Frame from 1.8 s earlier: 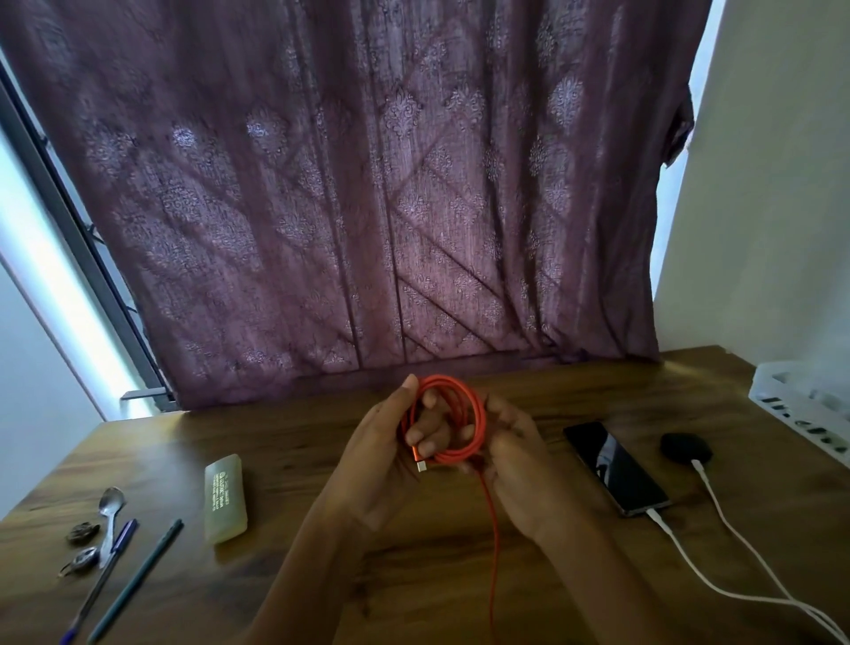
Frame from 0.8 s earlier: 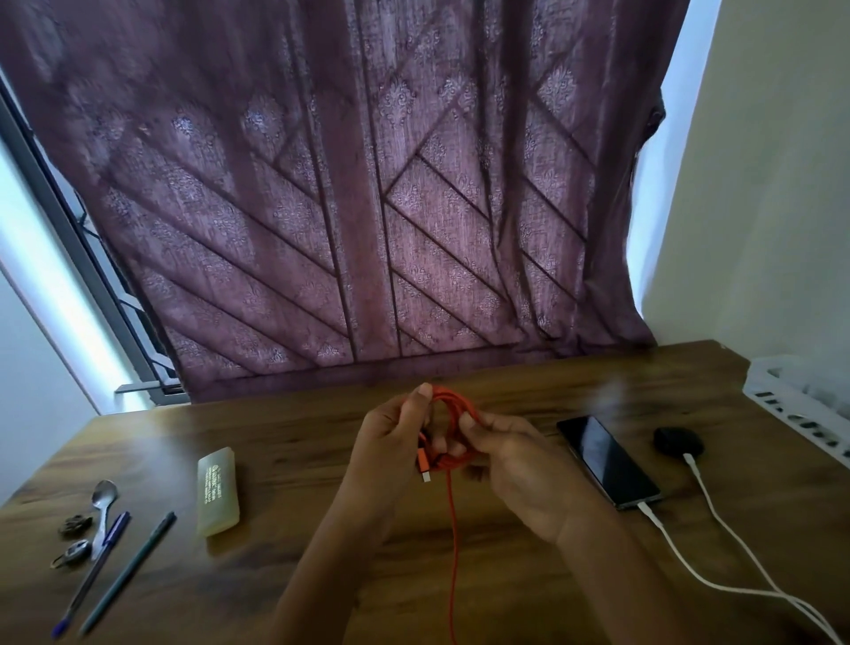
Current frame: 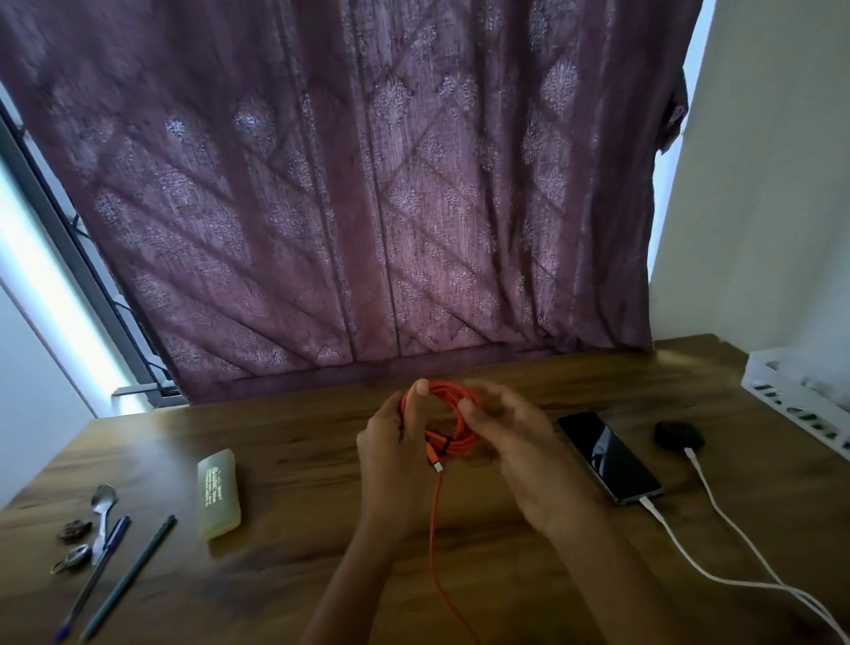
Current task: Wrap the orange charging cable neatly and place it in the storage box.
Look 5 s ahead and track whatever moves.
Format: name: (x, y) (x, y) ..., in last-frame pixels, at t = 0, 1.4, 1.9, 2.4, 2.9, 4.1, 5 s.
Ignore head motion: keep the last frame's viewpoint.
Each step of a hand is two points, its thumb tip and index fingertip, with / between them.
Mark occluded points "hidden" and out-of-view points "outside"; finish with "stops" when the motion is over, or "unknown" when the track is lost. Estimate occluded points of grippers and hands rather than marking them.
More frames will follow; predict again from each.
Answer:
orange charging cable: (442, 419) (437, 424) (400, 404) (390, 413) (415, 404) (517, 461) (503, 450)
left hand: (419, 379)/(438, 416) (414, 393)/(425, 418) (362, 383)/(396, 413) (353, 383)/(381, 417) (382, 380)/(421, 399) (500, 414)/(512, 450) (474, 411)/(484, 447)
right hand: (459, 404)/(457, 396) (485, 408)/(497, 420) (481, 408)/(454, 391) (528, 358)/(515, 374) (511, 389)/(493, 386) (541, 410)/(528, 389) (505, 448)/(519, 411)

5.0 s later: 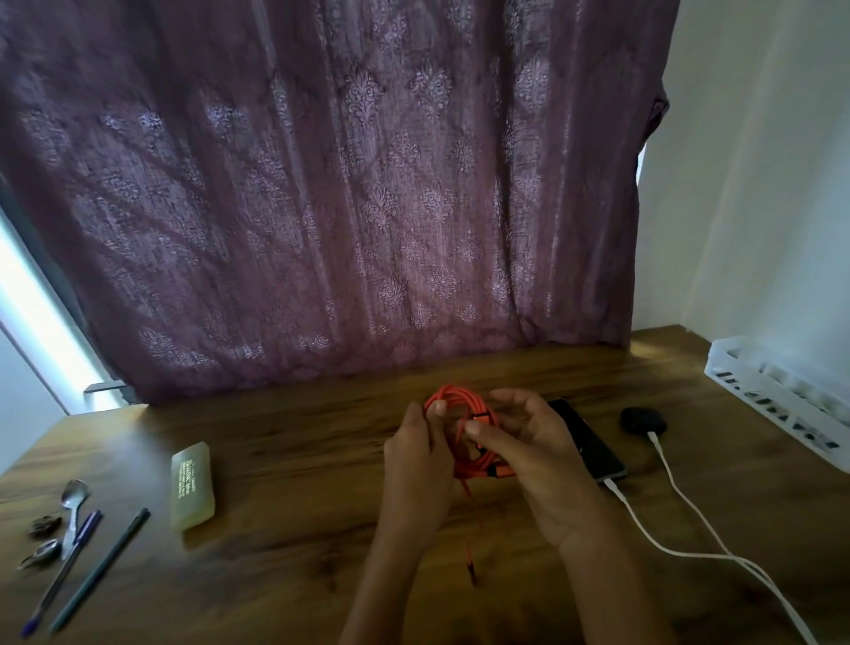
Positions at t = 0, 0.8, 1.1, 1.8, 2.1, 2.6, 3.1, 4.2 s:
orange charging cable: (462, 431) (440, 407) (438, 424) (438, 423) (441, 407) (493, 429) (474, 468) (467, 465)
left hand: (436, 394)/(444, 429) (420, 381)/(429, 408) (417, 397)/(417, 417) (416, 393)/(422, 417) (401, 387)/(436, 403) (470, 445)/(473, 433) (467, 425)/(479, 450) (481, 431)/(486, 414)
right hand: (464, 428)/(479, 394) (443, 408)/(440, 419) (490, 383)/(493, 419) (506, 404)/(504, 394) (514, 400)/(502, 413) (530, 406)/(513, 412) (498, 403)/(485, 413) (471, 437)/(482, 437)

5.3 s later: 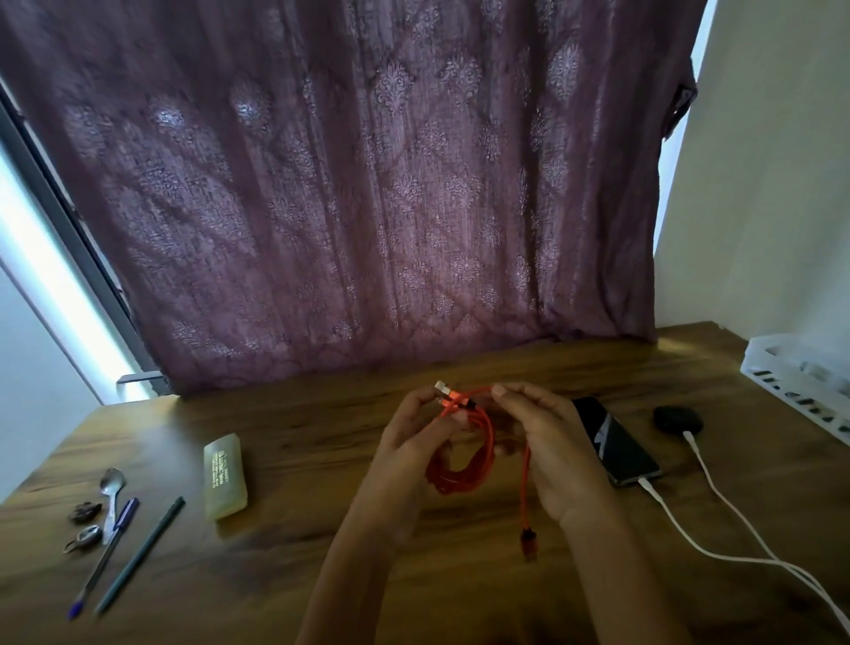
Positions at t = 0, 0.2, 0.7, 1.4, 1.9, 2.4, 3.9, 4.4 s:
orange charging cable: (462, 446) (458, 447) (463, 426) (456, 437) (454, 443) (460, 426) (473, 473) (445, 450)
left hand: (461, 404)/(464, 399) (447, 382)/(471, 403) (440, 383)/(457, 364) (437, 393)/(454, 385) (431, 396)/(447, 389) (433, 393)/(445, 380) (468, 447)/(465, 441) (444, 422)/(436, 418)
right hand: (492, 388)/(478, 388) (488, 386)/(471, 389) (478, 406)/(470, 398) (458, 421)/(443, 362) (456, 419)/(470, 392) (442, 436)/(471, 411) (482, 414)/(461, 396) (486, 402)/(482, 416)

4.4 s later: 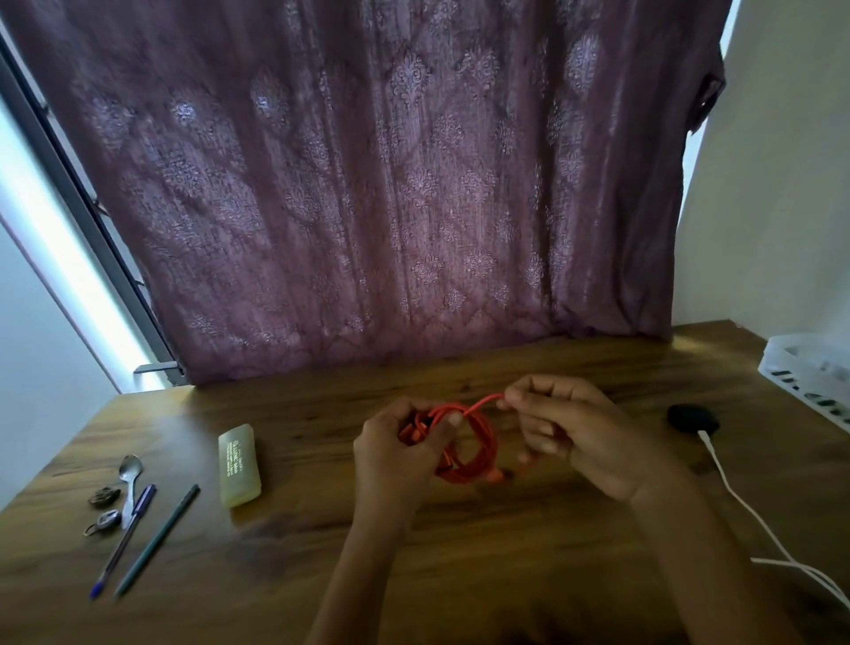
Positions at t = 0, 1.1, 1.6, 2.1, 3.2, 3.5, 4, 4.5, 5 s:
orange charging cable: (460, 443) (488, 437) (505, 433) (506, 439) (486, 437) (477, 433) (464, 433) (494, 454) (533, 449)
left hand: (458, 415)/(451, 411) (470, 421)/(467, 403) (500, 435)/(517, 397) (516, 434)/(506, 405) (485, 422)/(490, 413) (475, 420)/(468, 401) (445, 408)/(459, 412) (490, 439)/(480, 433) (468, 441)/(485, 454)
right hand: (502, 396)/(497, 410) (500, 429)/(499, 407) (510, 430)/(489, 420) (505, 416)/(513, 393) (517, 413)/(531, 435) (510, 408)/(501, 438) (527, 416)/(519, 420) (508, 422)/(498, 435) (527, 431)/(511, 424)

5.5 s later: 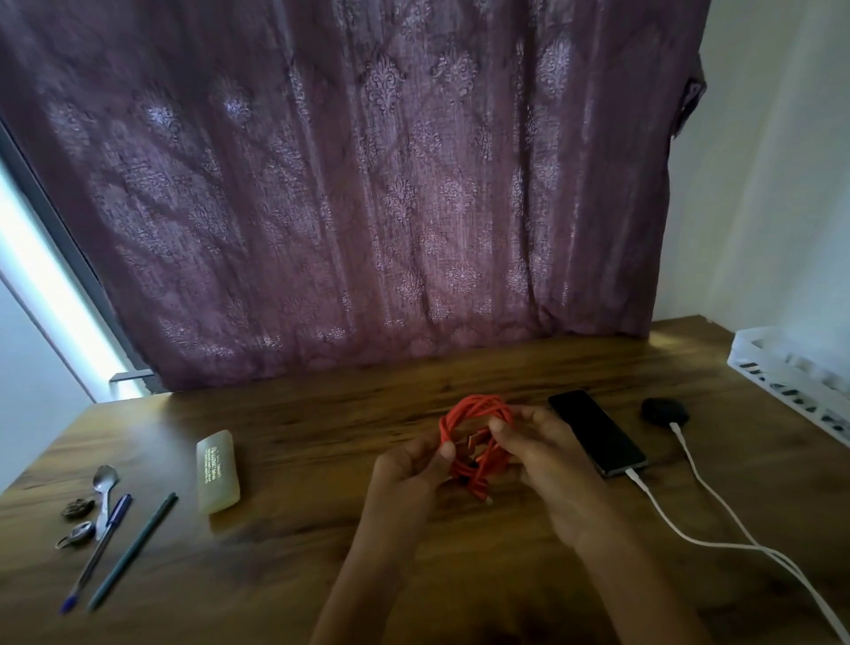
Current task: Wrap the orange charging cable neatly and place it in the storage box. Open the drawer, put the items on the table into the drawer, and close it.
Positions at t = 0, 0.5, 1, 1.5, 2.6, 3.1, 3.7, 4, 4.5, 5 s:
orange charging cable: (475, 438) (485, 429) (582, 396) (728, 371) (766, 353) (761, 361) stops
left hand: (453, 443)/(473, 442) (452, 412)/(470, 418) (542, 381)/(549, 381) (699, 358)/(707, 358) outside/(772, 338) (842, 362)/(766, 344) (804, 372)/(749, 341) (729, 381)/(657, 341) (444, 582)/(386, 504) outside
right hand: (485, 418)/(485, 412) (496, 421)/(477, 424) (599, 392)/(585, 392) (767, 366)/(753, 367) (789, 347)/(789, 358) (780, 351)/(782, 366) (809, 338)/(802, 336) (734, 333)/(729, 334) (480, 477)/(471, 477) outside

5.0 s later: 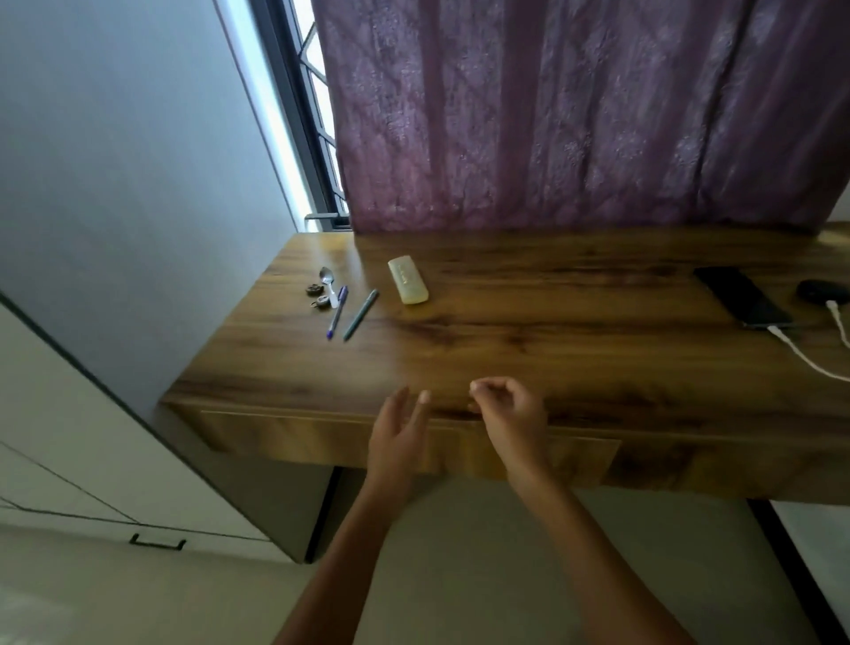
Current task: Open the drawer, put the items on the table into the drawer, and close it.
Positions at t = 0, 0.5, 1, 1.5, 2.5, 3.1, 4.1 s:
wooden desk drawer: (405, 447) (405, 447) (392, 450) (404, 495) outside (437, 572) (437, 572)
left hand: (428, 394)/(417, 381) (311, 451)/(359, 462) (292, 431)/(337, 441) (269, 492)/(318, 504) outside outside (357, 333)/(342, 322)
right hand: (474, 382)/(472, 387) (470, 462)/(431, 479) (477, 449)/(441, 462) (479, 518)/(438, 523) outside outside (375, 318)/(412, 280)

